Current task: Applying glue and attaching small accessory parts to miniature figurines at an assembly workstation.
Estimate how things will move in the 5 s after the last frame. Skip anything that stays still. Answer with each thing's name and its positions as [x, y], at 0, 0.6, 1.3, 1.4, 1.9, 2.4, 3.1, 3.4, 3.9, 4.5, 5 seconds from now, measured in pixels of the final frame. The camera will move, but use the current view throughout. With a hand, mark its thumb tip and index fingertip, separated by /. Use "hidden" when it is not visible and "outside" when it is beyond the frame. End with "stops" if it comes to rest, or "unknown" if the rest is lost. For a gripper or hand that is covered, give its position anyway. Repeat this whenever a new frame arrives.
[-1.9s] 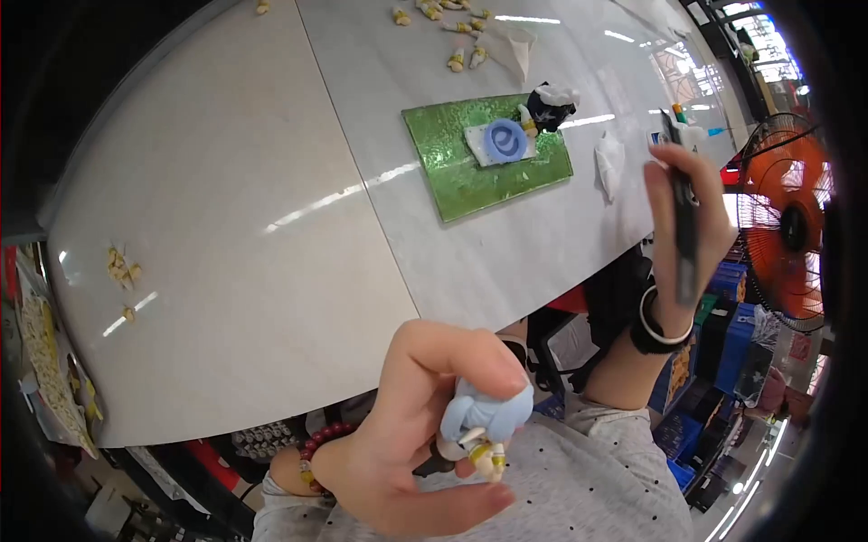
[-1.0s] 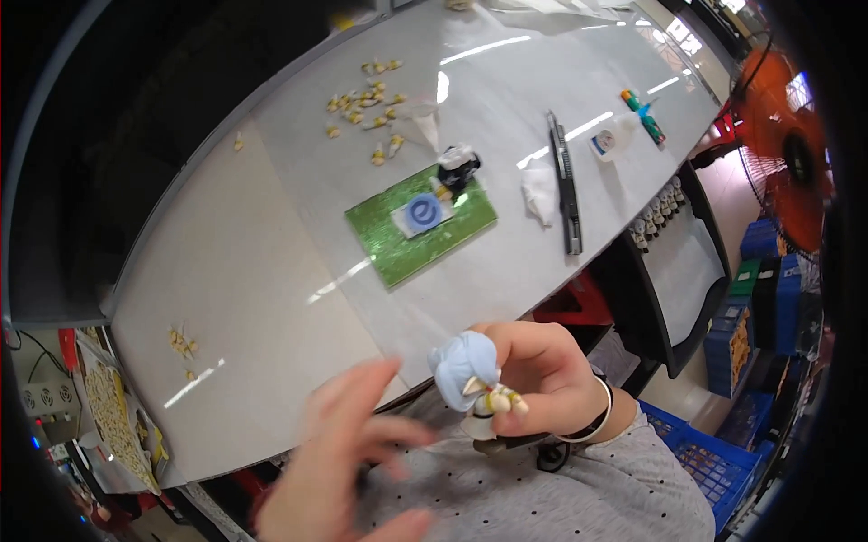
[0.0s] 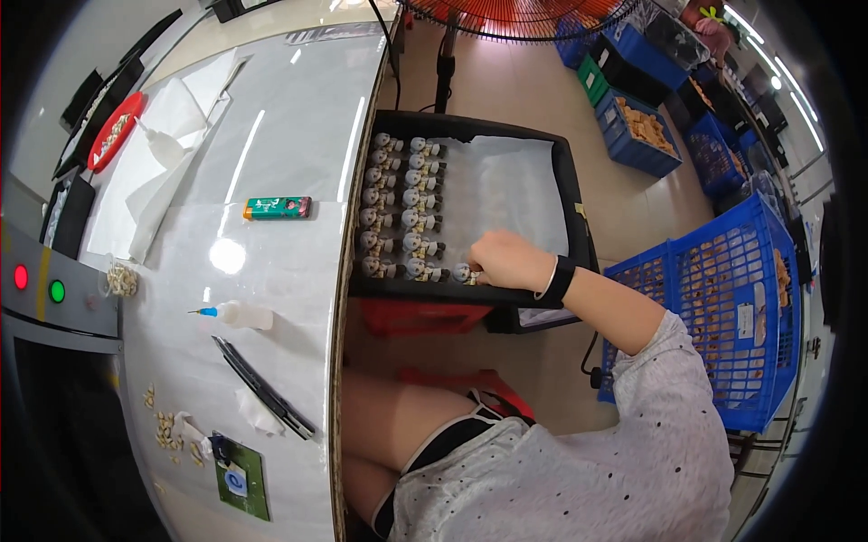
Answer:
blue-haired elf figurine: hidden hidden [98, 470] [91, 481] outside outside outside outside outside outside outside
glue bottle with blue nozzle: [241, 316] [241, 316] [241, 316] [241, 316] [247, 399] outside outside outside outside outside outside
right hand: [483, 279]/[481, 268] [477, 263]/[476, 250] [376, 288]/[383, 285] [339, 281]/[339, 273] [262, 394]/[252, 374] outside/[309, 518] outside/[311, 510] outside/[309, 508] outside/[288, 519] outside outside

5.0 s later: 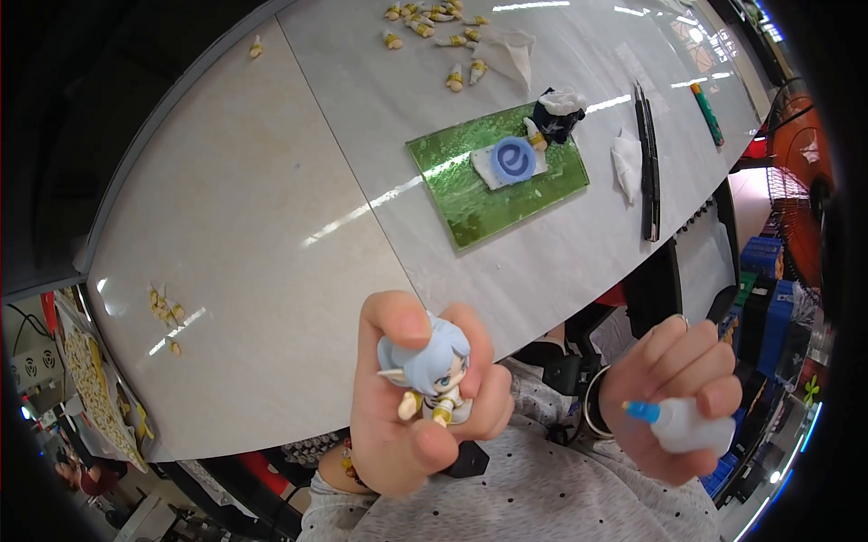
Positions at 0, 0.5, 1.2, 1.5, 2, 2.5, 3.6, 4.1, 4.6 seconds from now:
blue-haired elf figurine: [433, 373] [441, 380] [459, 395] [456, 407] [471, 420] [508, 445] [530, 430] [526, 417] [538, 415]
black utility knife: [648, 163] [648, 163] [644, 152] [660, 153] [725, 298] [662, 409] [687, 410] [678, 398] [673, 393]
glue bottle with blue nozzle: [689, 424] [722, 167] [708, 137] stops
left hand: [433, 450]/[407, 319] [391, 432]/[436, 314] [400, 446]/[460, 328] [409, 461]/[467, 336] [483, 506]/[479, 376] [549, 494]/[536, 413] [553, 496]/[576, 391] [543, 492]/[553, 378] [559, 491]/[567, 369]
right hand: [684, 488]/[692, 407] [724, 169]/[734, 148] [640, 153]/[648, 116] [665, 152]/[643, 121] [743, 439]/[762, 290] [642, 461]/[626, 423] [593, 458]/[612, 443] [591, 446]/[616, 427] [598, 429]/[628, 414]

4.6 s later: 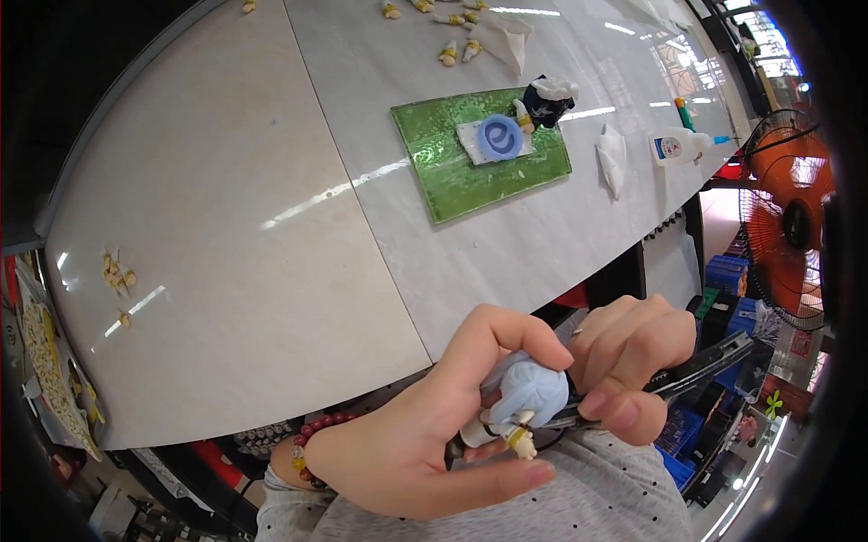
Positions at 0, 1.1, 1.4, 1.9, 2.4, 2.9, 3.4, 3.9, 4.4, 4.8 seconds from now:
blue-haired elf figurine: [518, 405] [512, 402] [513, 398] [515, 396] [510, 394] [511, 395] [507, 390] [505, 387] [503, 394] [510, 412]
black utility knife: [658, 385] [665, 398] [665, 396] [665, 396] [665, 395] [665, 395] [658, 398] [658, 402] [646, 409] [635, 415]
left hand: [540, 487]/[550, 356] [504, 478]/[540, 362] [518, 472]/[544, 357] [525, 465]/[546, 358] [523, 466]/[543, 352] [523, 465]/[543, 353] [518, 464]/[537, 347] [516, 462]/[532, 339] [515, 484]/[531, 339] [517, 484]/[562, 348]
right hand: [581, 421]/[610, 406] [572, 430]/[595, 422] [575, 427]/[597, 419] unknown

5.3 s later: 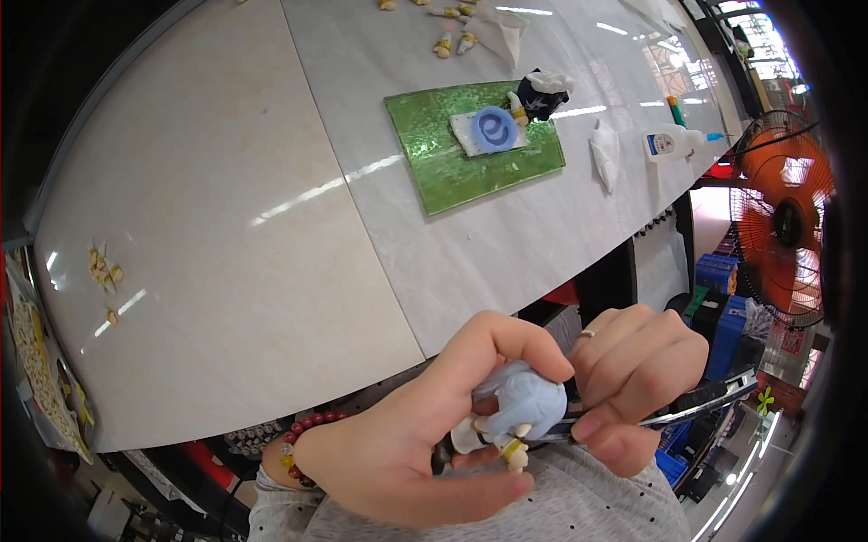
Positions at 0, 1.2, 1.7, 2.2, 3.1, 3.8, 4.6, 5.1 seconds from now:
blue-haired elf figurine: [513, 413] [512, 384] [687, 261] [620, 264] hidden hidden hidden hidden
blue-haired elf figurine: hidden hidden hidden hidden outside hidden [474, 374] [400, 387]
black utility knife: [651, 412] [611, 145] stops
glue bottle with blue nozzle: [674, 142] [674, 142] [674, 142] [674, 142] [674, 142] [679, 143] [642, 358] [684, 298]
left hand: [522, 479]/[555, 364] [529, 487]/[540, 319] unknown
right hand: [589, 446]/[595, 425] [496, 420]/[517, 367] [678, 270]/[679, 263] [622, 273]/[626, 266] [660, 250]/[659, 256] [650, 155]/[659, 137] [631, 385]/[575, 340] [670, 334]/[605, 230]

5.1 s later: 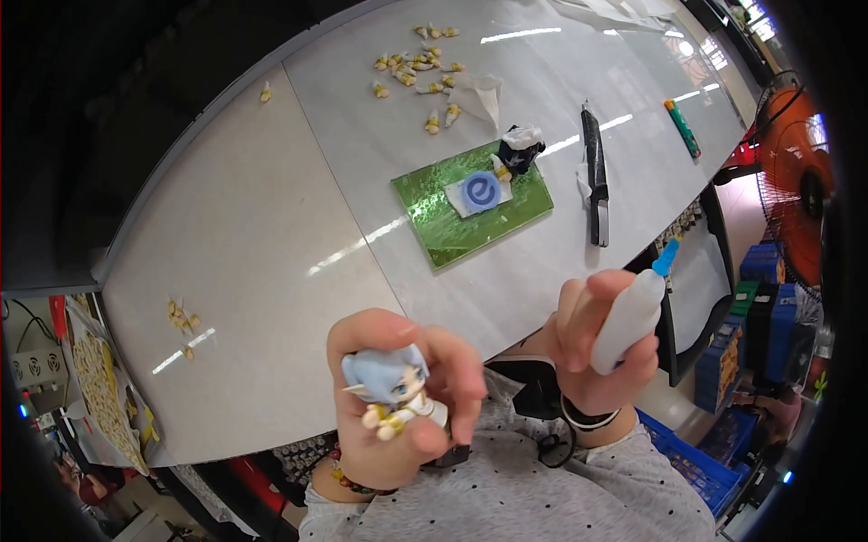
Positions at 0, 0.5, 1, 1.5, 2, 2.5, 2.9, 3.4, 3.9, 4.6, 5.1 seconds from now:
blue-haired elf figurine: [395, 392] [437, 385] [430, 385] [416, 385] [406, 376] [410, 377] [416, 390] [423, 396] [445, 430] [484, 446] [491, 438]
black utility knife: [595, 175] [595, 175] [595, 175] [595, 175] [595, 175] [595, 175] [594, 175] [623, 173] [681, 270] [622, 398] [621, 386]
glue bottle with blue nozzle: [629, 318] [638, 314] [603, 423] [601, 465] [706, 204] [669, 143] stops
left hand: [412, 448]/[393, 302] [439, 442]/[448, 305] [453, 445]/[420, 324] [444, 450]/[405, 333] [395, 428]/[414, 323] [377, 415]/[411, 319] [395, 435]/[419, 338] [410, 443]/[432, 344] [482, 487]/[445, 391] [513, 491]/[503, 406] [511, 493]/[528, 402]
right hand: [643, 349]/[585, 260] [664, 353]/[640, 264] [618, 499]/[601, 394] [587, 536]/[605, 451] [723, 220]/[729, 178] [693, 167]/[716, 155] [603, 169]/[609, 134] [633, 177]/[612, 139] [761, 337]/[719, 198] [570, 434]/[586, 416] [546, 424]/[588, 413]

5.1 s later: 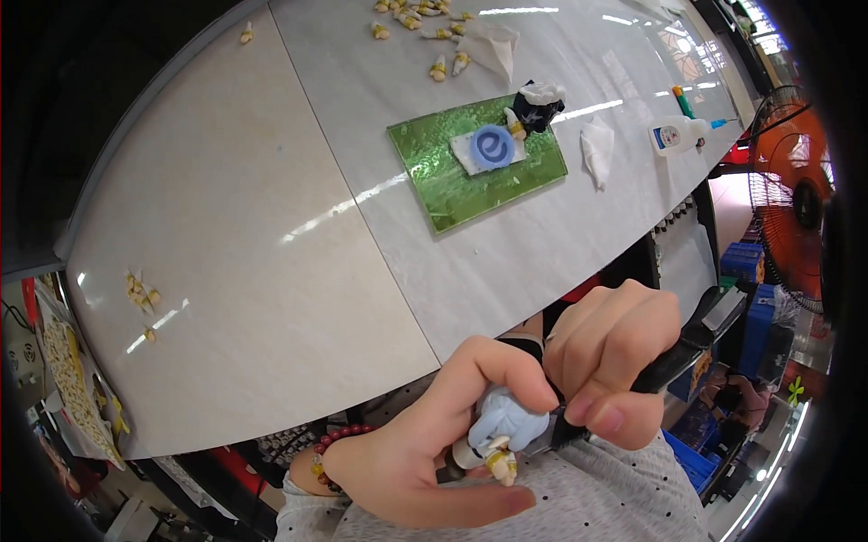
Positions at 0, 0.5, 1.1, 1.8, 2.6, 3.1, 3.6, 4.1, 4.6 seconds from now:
blue-haired elf figurine: [502, 432] [506, 430] [512, 418] [509, 413] [487, 410] [498, 406] [632, 374] [706, 258] [652, 248]
black utility knife: [651, 375] [658, 369] [643, 374] [643, 399] [614, 421] [620, 150] stops
left hand: [524, 491]/[545, 391] [530, 494]/[553, 397] [545, 479]/[564, 382] [540, 479]/[561, 375] [482, 475]/[505, 354] [499, 468]/[509, 346] outside/[341, 480] outside outside
right hand: [566, 416]/[606, 402] [571, 421]/[604, 407] [595, 398]/[608, 397] [587, 412]/[606, 412] [651, 452]/[632, 412] [656, 154]/[638, 101] [598, 422]/[610, 346] [698, 266]/[701, 264] [655, 258]/[659, 253]

